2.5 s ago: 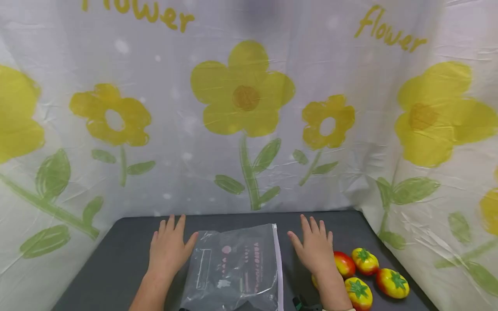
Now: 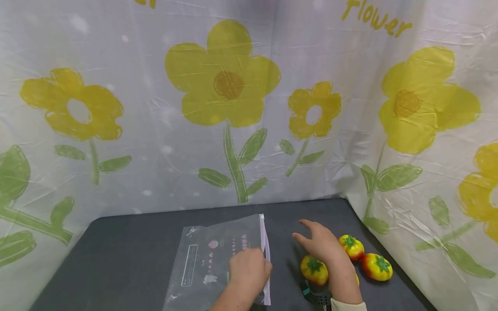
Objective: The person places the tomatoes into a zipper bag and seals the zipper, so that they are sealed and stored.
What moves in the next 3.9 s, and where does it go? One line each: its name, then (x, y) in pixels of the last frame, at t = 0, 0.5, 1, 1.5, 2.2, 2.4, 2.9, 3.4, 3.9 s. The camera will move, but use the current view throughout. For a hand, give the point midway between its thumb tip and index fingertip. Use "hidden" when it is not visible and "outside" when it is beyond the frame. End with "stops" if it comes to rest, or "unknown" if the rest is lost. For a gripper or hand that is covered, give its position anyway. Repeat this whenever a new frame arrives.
clear zipper bag: (219, 263) (208, 259) (204, 257) (191, 256) (196, 253) (194, 252) (194, 253) (198, 252) (200, 251)
left hand: (256, 262) (244, 245) (238, 245) (224, 241) (228, 244) (228, 245) (221, 242) (227, 238) (228, 243)
right hand: (291, 228) (298, 237) (307, 252) (308, 261) (302, 264) stops

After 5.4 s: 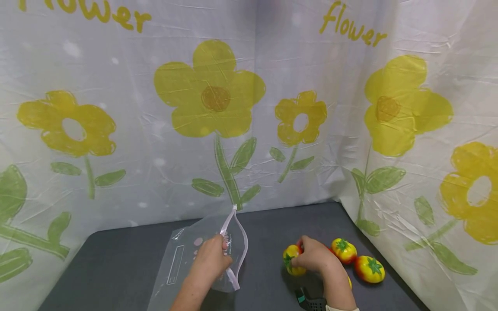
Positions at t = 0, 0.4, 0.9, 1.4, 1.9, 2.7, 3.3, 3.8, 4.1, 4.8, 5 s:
yellow-red tomato: (296, 260) (293, 254) (290, 247) (284, 241) (268, 239) (252, 242) (246, 244) (244, 248) (235, 248) hidden hidden
left hand: (221, 253) (222, 252) (223, 252) (225, 253) (226, 254) (229, 255) (230, 255) (232, 255) (231, 254) (227, 244) (227, 246)
right hand: (290, 256) (288, 249) (284, 243) (278, 236) (264, 235) (250, 237) (244, 240) (242, 243) (242, 244) (247, 241) (249, 240)

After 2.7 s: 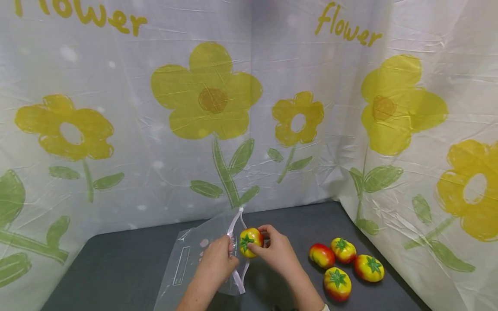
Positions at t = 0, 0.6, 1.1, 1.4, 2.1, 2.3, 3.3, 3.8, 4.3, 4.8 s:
yellow-red tomato: (251, 243) (245, 245) (243, 249) (234, 250) hidden hidden hidden hidden hidden hidden
left hand: (228, 256) (229, 256) (231, 256) (230, 256) (226, 245) (226, 248) stops
right hand: (249, 238) (243, 241) (241, 244) (241, 245) (246, 242) (248, 241) (267, 235) (279, 234) (290, 232) (300, 230)

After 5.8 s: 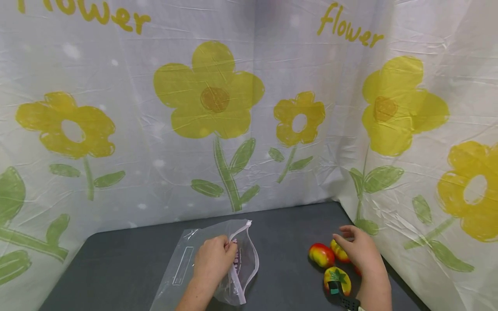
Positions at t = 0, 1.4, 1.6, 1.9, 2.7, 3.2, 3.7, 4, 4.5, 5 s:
yellow-red tomato: hidden (365, 267) (365, 267) (366, 267) (373, 248) (354, 234) (326, 228) (312, 228) (286, 233) (265, 244)
right hand: (331, 231) (372, 266) (371, 266) (370, 264) (375, 243) (357, 228) (326, 221) (311, 221) (286, 226) (263, 238)

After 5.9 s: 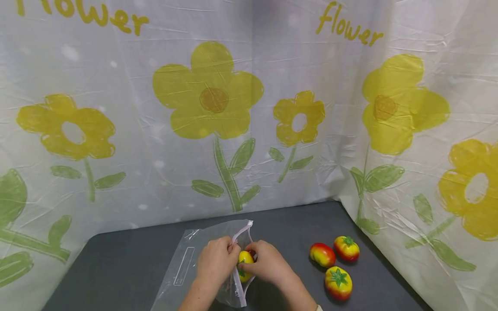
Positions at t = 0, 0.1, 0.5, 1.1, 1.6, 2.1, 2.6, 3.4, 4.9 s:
right hand: (238, 260) (236, 263) (235, 266) (235, 261) (242, 252) (250, 246) (262, 240) (283, 232) (346, 236)

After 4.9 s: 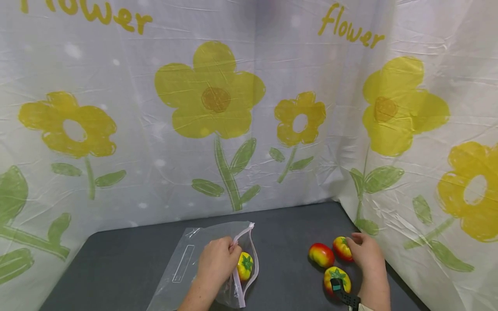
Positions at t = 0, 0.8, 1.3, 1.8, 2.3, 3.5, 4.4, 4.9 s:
yellow-red tomato: (344, 249) (344, 248) (344, 248) (345, 248) (344, 240) (294, 232) (253, 248) (244, 247)

